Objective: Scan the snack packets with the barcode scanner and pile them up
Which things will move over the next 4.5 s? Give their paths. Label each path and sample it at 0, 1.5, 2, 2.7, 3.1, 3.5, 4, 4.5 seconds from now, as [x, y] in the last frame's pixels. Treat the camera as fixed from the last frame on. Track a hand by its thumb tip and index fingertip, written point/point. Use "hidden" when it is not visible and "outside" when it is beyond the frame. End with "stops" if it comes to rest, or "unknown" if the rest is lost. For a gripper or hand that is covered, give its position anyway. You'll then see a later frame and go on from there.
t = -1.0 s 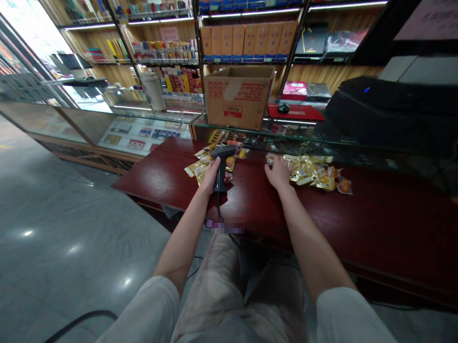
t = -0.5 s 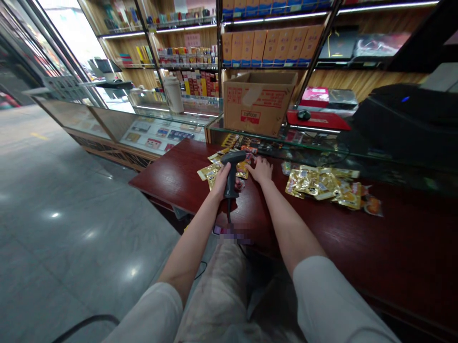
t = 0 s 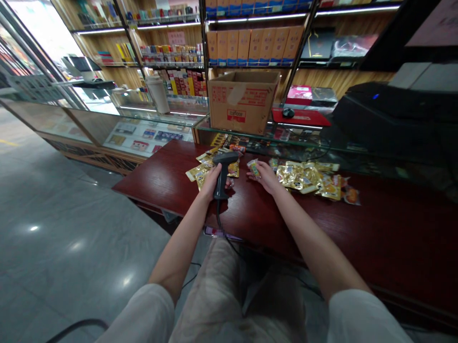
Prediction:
black barcode scanner: [223, 170] [225, 168] [222, 167] [219, 167] [224, 171] [227, 176] [227, 175] [231, 179]
gold foil snack packet: [233, 169] [233, 169] [233, 169] [241, 173] [257, 180] [259, 178] stops
right hand: [253, 164]/[254, 163] [283, 171]/[286, 162] [265, 174]/[264, 164] [241, 179]/[243, 177] [254, 187]/[260, 180] [258, 182]/[261, 175] [258, 185]/[260, 180] [254, 182]/[261, 169]

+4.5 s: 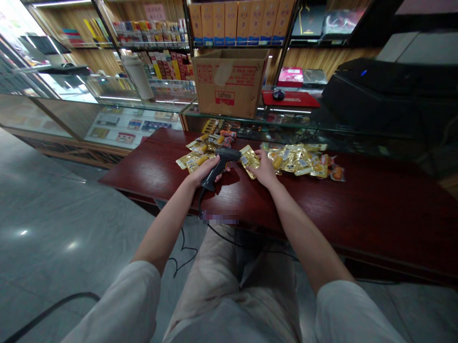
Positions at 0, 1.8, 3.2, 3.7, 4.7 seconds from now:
black barcode scanner: [221, 164] [205, 152] [215, 162] [215, 160] [215, 148]
gold foil snack packet: [250, 161] [274, 161] [274, 161] [274, 161] hidden
gold foil snack packet: hidden [219, 148] [239, 154] [239, 155] [260, 158]
left hand: [222, 153]/[230, 166] [200, 142]/[215, 152] [216, 151]/[226, 161] [216, 150]/[225, 162] [211, 138]/[224, 143]
right hand: [245, 167]/[252, 153] [219, 157]/[224, 146] [242, 163]/[247, 157] [243, 163]/[247, 156] [253, 163]/[253, 161]

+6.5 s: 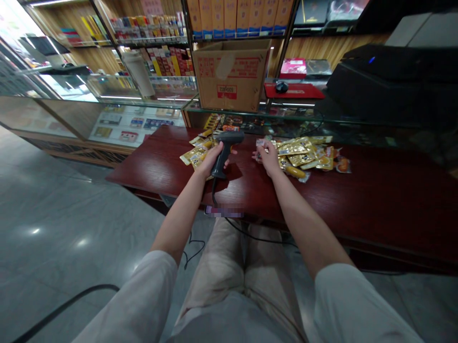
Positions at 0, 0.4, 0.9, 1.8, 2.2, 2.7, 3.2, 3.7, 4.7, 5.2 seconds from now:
black barcode scanner: [225, 150] [225, 151] [226, 152] [219, 140] [216, 141] [213, 144] [214, 144] [225, 149] [233, 158] [227, 151]
small red snack packet: [260, 150] [262, 150] [262, 150] [277, 158] [283, 161] stops
small yellow-green snack packet: hidden hidden hidden hidden hidden [226, 140] [233, 141] [253, 146] [260, 153] [269, 139]
left hand: [224, 139]/[234, 145] [228, 139]/[235, 148] [229, 142]/[236, 150] [219, 130]/[223, 137] [215, 130]/[220, 135] [212, 133]/[216, 140] [213, 132]/[218, 138] [226, 139]/[232, 145] [239, 149]/[240, 161] [228, 141]/[234, 149]
right hand: [257, 144]/[258, 142] [260, 143]/[262, 142] [262, 142]/[263, 139] [264, 156]/[263, 154] [248, 146]/[247, 141] [220, 142]/[222, 138] [239, 137]/[238, 139] [258, 145]/[260, 147] [256, 147]/[260, 145] [263, 139]/[263, 133]

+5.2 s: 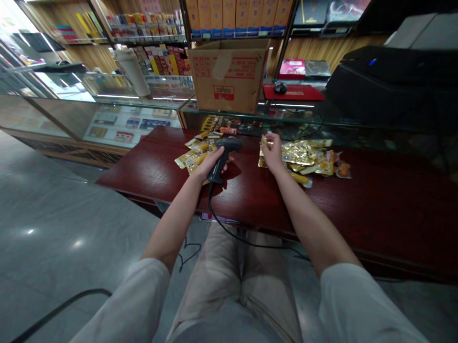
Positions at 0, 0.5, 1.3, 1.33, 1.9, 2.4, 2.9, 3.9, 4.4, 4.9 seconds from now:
black barcode scanner: [224, 154] [211, 149] [211, 148] [211, 148] [210, 149] [219, 153] [224, 157] [229, 162] [220, 152] [214, 144]
small yellow-green snack packet: [268, 142] [269, 147] [272, 153] [272, 153] [272, 153] hidden hidden hidden hidden hidden
small red-orange snack packet: [230, 137] [230, 137] [231, 143] [230, 143] [245, 144] [263, 157] [263, 164] [261, 160] [271, 151] hidden
left hand: [225, 145]/[231, 152] [210, 138]/[217, 143] [210, 135]/[218, 143] [209, 135]/[218, 143] [210, 137]/[217, 144] [220, 143]/[227, 151] [226, 145]/[233, 155] [233, 148]/[240, 160] [218, 142]/[227, 148] [213, 134]/[220, 139]
right hand: [261, 142]/[262, 136] [262, 153]/[264, 144] [229, 150]/[229, 138] [227, 150]/[226, 137] [240, 145]/[241, 138] [259, 156]/[261, 152] [251, 164]/[258, 154] [250, 162]/[254, 153] [263, 156]/[265, 150] [251, 163]/[251, 155]

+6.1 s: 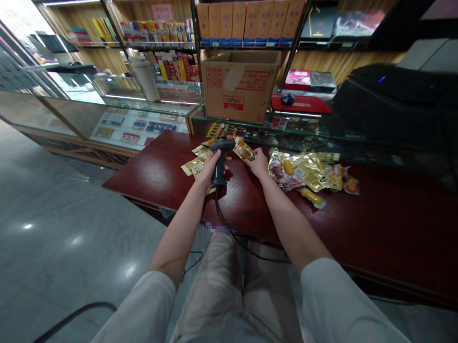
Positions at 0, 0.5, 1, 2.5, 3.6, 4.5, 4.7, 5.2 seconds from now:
black barcode scanner: [220, 157] [227, 160] [235, 168] [212, 160] hidden hidden [229, 157] [236, 163]
gold foil snack packet: [244, 151] [273, 160] hidden [279, 161] [280, 161] [280, 161] [280, 161] hidden
gold foil snack packet: hidden hidden hidden hidden [227, 174] [235, 167] [254, 160] [263, 160]
left hand: [222, 147]/[227, 151] [229, 152]/[236, 156] [240, 158]/[244, 169] [213, 145]/[218, 157] unknown
right hand: [245, 160]/[250, 153] [269, 166]/[275, 159] unknown

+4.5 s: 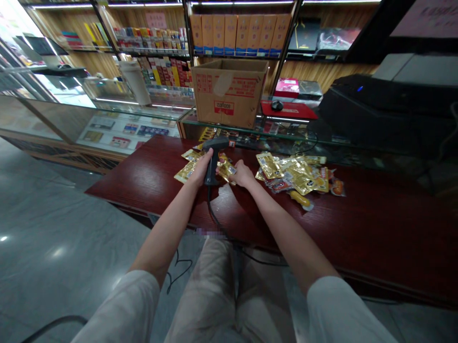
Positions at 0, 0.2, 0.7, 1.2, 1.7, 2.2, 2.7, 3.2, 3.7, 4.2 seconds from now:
black barcode scanner: hidden [220, 161] [227, 167] [227, 166] [212, 157] [210, 156] [208, 156] [218, 164] [222, 169] [222, 167]
gold foil snack packet: [226, 171] [245, 163] [253, 164] [255, 163] [280, 155] hidden hidden hidden hidden hidden
small yellow-green snack packet: [223, 157] [223, 157] [223, 157] [223, 157] [223, 157] [223, 157] [224, 161] [250, 166] stops
right hand: [229, 179]/[234, 168] [245, 170]/[249, 162] [251, 168]/[254, 160] [254, 166]/[256, 154] [272, 160]/[273, 156] [249, 162]/[250, 153] [226, 163]/[227, 162] [245, 164]/[246, 163] [244, 169]/[243, 163] [245, 170]/[242, 164]

